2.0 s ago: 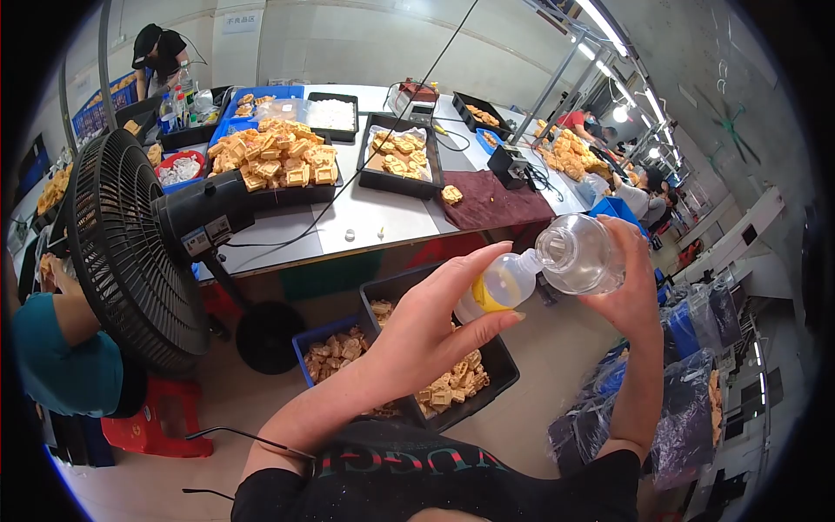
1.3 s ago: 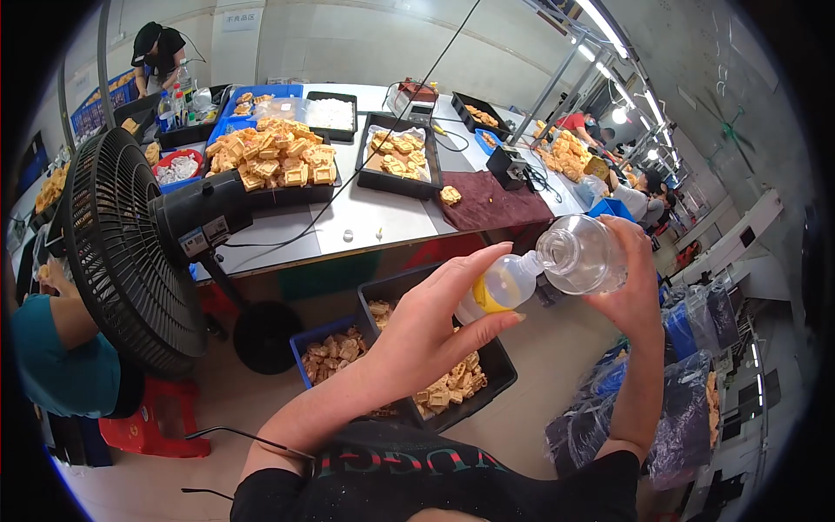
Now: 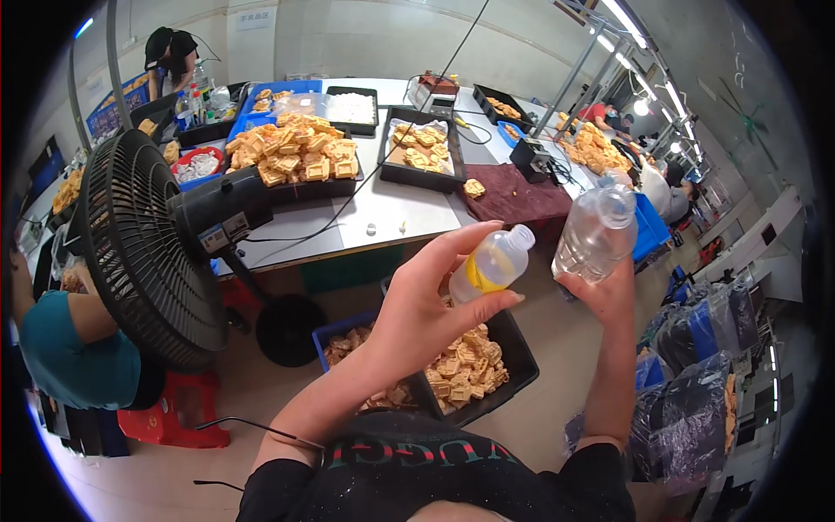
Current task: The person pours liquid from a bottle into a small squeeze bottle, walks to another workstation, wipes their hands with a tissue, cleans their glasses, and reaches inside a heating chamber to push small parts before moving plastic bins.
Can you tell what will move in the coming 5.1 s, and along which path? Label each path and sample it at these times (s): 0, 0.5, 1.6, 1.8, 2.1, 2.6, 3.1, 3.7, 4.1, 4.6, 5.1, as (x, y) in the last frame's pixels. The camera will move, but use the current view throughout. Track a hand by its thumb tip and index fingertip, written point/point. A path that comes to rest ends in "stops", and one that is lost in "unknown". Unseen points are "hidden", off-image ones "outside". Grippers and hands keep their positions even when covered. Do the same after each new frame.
small squeeze bottle with yellow label: (491, 266) (397, 213) (328, 235) stops
large clear plastic bottle: (596, 235) (584, 252) (462, 248) (457, 247) (436, 248) (342, 267) (322, 282) (361, 296) (407, 393) (332, 503) outside
white bottle cap: (370, 228) (370, 228) (370, 228) (370, 228) (370, 228) (370, 228) (375, 227) (385, 257) (437, 385) (350, 519) hidden
left hand: (510, 305)/(494, 226) (406, 220)/(401, 193) (337, 238)/(324, 229) (338, 235)/(322, 223) (386, 253)/(353, 228) (365, 277)/(339, 257) (343, 289)/(313, 269) (378, 318)/(351, 277) (423, 419)/(389, 371) (349, 521)/(302, 487) outside/(152, 518)
right hand: (558, 277)/(596, 213) (558, 291)/(574, 226) (442, 270)/(460, 237) (438, 270)/(455, 238) (417, 271)/(433, 242) (376, 240)/(383, 216) (369, 231)/(375, 222) (392, 268)/(381, 242) (453, 388)/(437, 368) outside/(363, 508) unknown

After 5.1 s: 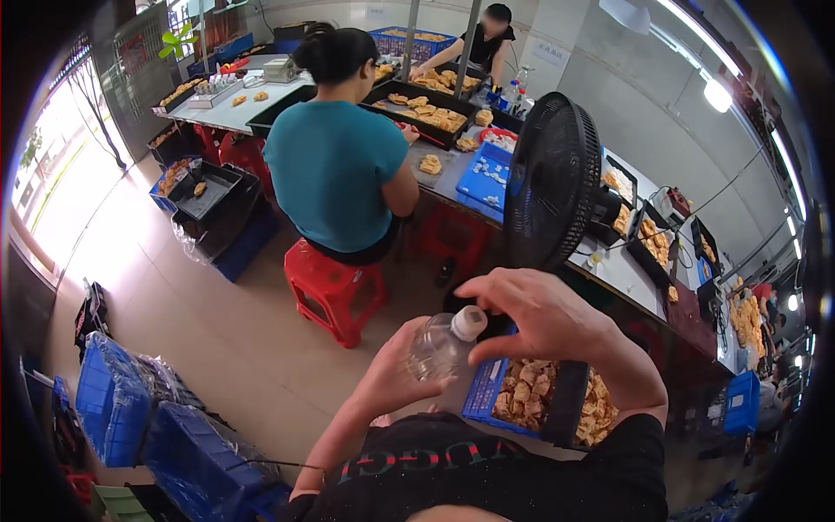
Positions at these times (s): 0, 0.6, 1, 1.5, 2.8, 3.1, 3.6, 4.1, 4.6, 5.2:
large clear plastic bottle: (438, 347) (456, 247) (469, 209) (392, 156) (363, 148) (353, 150) (429, 112) (491, 89) (490, 76) (491, 84)
white bottle cap: (468, 322) (471, 246) (496, 220) (425, 157) hidden (387, 140) hidden hidden hidden hidden
left hand: (446, 382)/(434, 321) (453, 311)/(446, 263) (468, 277)/(477, 239) (400, 217)/(429, 198) (380, 198)/(399, 176) (373, 195)/(388, 165) (302, 148)/(313, 143) (228, 142)/(235, 137) (275, 132)/(273, 125) (300, 108)/(303, 103)
right hand: (473, 347)/(478, 302) (466, 263)/(471, 236) (481, 224)/(501, 217) (414, 164)/(431, 156) (398, 142)/(410, 146) (382, 145)/(395, 143) (444, 79)/(464, 79) (504, 75)/(522, 85) (506, 69)/(516, 81) (502, 78)/(515, 88)

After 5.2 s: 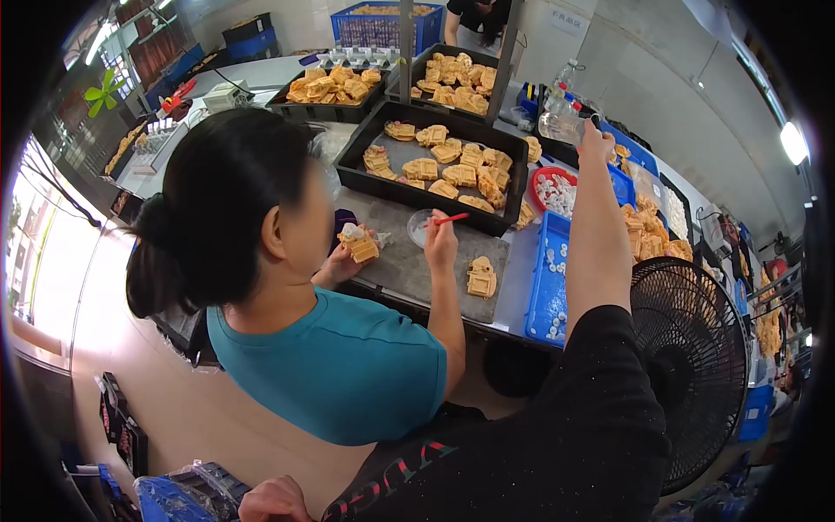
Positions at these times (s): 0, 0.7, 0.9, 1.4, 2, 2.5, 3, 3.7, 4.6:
large clear plastic bottle: (564, 127) (559, 124) (561, 119) (568, 108) (559, 86) (568, 30) hidden hidden hidden
left hand: outside/(294, 507) (319, 520)/(315, 509) outside/(308, 518) outside (368, 499)/(344, 469) (306, 491)/(307, 500) outside (621, 518)/(626, 506) (636, 457)/(633, 448)
right hand: (583, 119)/(599, 134) (574, 122)/(584, 139) (577, 119)/(588, 136) (584, 100)/(600, 118) (564, 78)/(583, 88) (563, 76)/(554, 85) (484, 494)/(477, 468) (664, 510)/(658, 491) (659, 366)/(674, 354)

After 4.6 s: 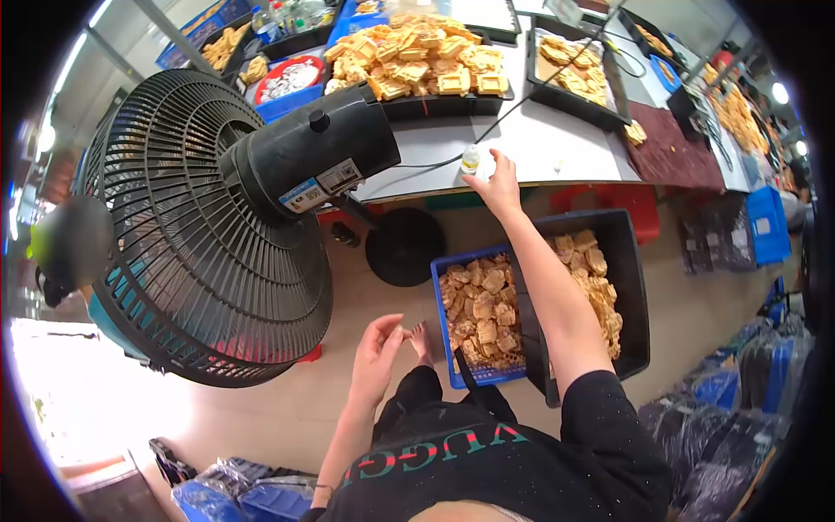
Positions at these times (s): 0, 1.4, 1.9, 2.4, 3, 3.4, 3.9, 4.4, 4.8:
small squeeze bottle with yellow label: (470, 161) (394, 340) (453, 325) (474, 326) (502, 390) (473, 450) (330, 437) (318, 425) (293, 395)
white nozzle cap with yellow tip: (558, 166) (561, 167) (524, 225) (465, 317) (461, 435) outside (216, 460) (216, 431) (189, 397)
left hand: (400, 332)/(400, 317) (442, 324)/(418, 296) (481, 323)/(464, 291) (458, 353)/(450, 312) (414, 480)/(429, 454) outside/(369, 519) (203, 474)/(215, 463) (192, 447)/(208, 433) (162, 428)/(181, 420)
right hand: (469, 175)/(493, 147) (551, 168)/(560, 163) (522, 239)/(514, 220) (456, 340)/(448, 307) (426, 464)/(436, 437) outside (186, 469)/(201, 445) (184, 435)/(203, 416) (155, 404)/(176, 390)

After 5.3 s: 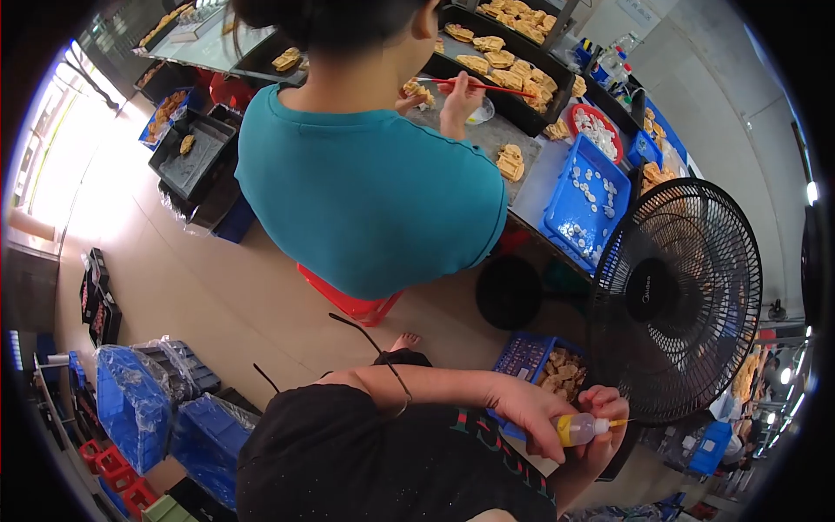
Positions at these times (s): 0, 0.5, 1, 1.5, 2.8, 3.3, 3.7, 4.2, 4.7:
small squeeze bottle with yellow label: (574, 429) (574, 423) (571, 426) (576, 422) (575, 423) (571, 420) (590, 454) outside outside
white nozzle cap with yellow tip: (607, 425) (605, 419) (603, 424) (609, 418) (610, 417) (606, 417) (608, 456) outside outside
left hand: (559, 460)/(575, 453) (561, 453)/(575, 442) (562, 454)/(574, 443) (566, 449)/(575, 447) (568, 453)/(573, 448) (567, 445)/(573, 435) (582, 481)/(591, 457) outside outside
right hand: (606, 437)/(598, 410) (609, 432)/(593, 411) (606, 436)/(588, 415) (608, 426)/(589, 412) (610, 425)/(589, 411) (606, 420)/(590, 410) (592, 468)/(609, 443) outside outside

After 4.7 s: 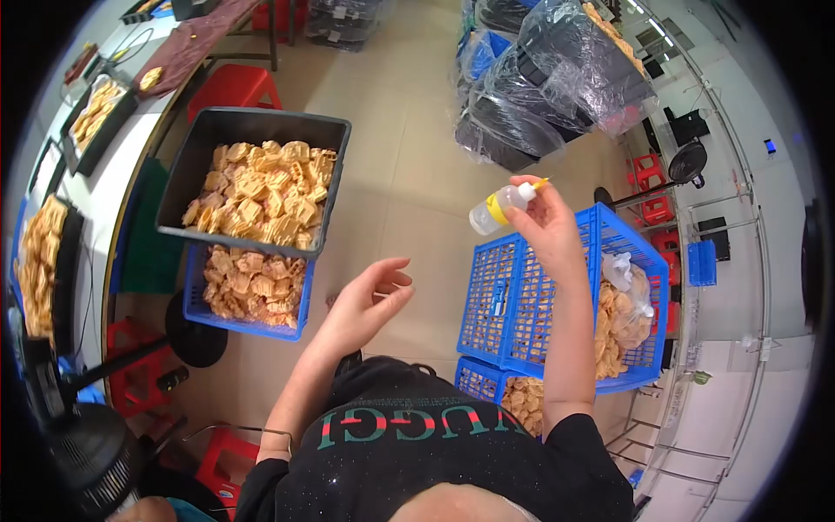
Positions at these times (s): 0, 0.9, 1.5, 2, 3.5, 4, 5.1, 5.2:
small squeeze bottle with yellow label: (497, 209) outside outside outside outside outside outside outside
white nozzle cap with yellow tip: (530, 189) outside outside outside outside outside outside outside
left hand: (407, 293)/(403, 263) outside outside outside outside outside outside outside
right hand: (506, 209)/(512, 182) outside outside outside outside outside outside outside

